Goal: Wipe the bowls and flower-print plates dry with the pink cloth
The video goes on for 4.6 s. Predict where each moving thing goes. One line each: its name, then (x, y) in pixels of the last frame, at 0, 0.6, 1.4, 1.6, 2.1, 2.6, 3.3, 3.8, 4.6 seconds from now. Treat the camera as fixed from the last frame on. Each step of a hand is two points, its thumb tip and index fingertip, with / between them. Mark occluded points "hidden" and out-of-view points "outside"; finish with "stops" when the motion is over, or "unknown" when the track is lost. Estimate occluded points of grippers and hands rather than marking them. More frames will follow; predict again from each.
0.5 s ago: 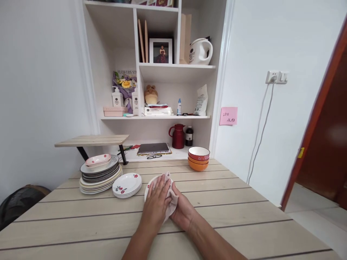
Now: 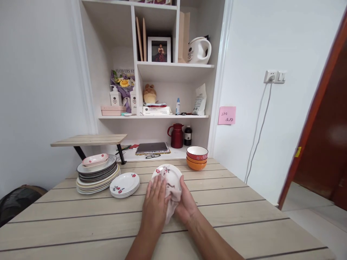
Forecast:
small white flower-print plate: (166, 183) (167, 185) (163, 189) (161, 194) (171, 186) (158, 194) (162, 196) (160, 193) (163, 197)
pink cloth: (171, 196) (167, 199) (168, 198) (170, 196) (174, 182) (162, 190) (162, 194) (156, 199) (165, 190)
left hand: (168, 194)/(168, 178) (162, 192)/(159, 179) (160, 193)/(158, 176) (167, 199)/(166, 178) (151, 183)/(157, 177) (151, 186)/(160, 179) (154, 185)/(167, 183) (148, 185)/(163, 182) (151, 185)/(166, 182)
right hand: (179, 175)/(163, 176) (178, 176)/(163, 178) (168, 183)/(161, 182) (163, 190)/(160, 184) (174, 177)/(172, 176) (169, 187)/(177, 167) (161, 199)/(163, 194) (168, 205)/(160, 199) (169, 192)/(166, 186)

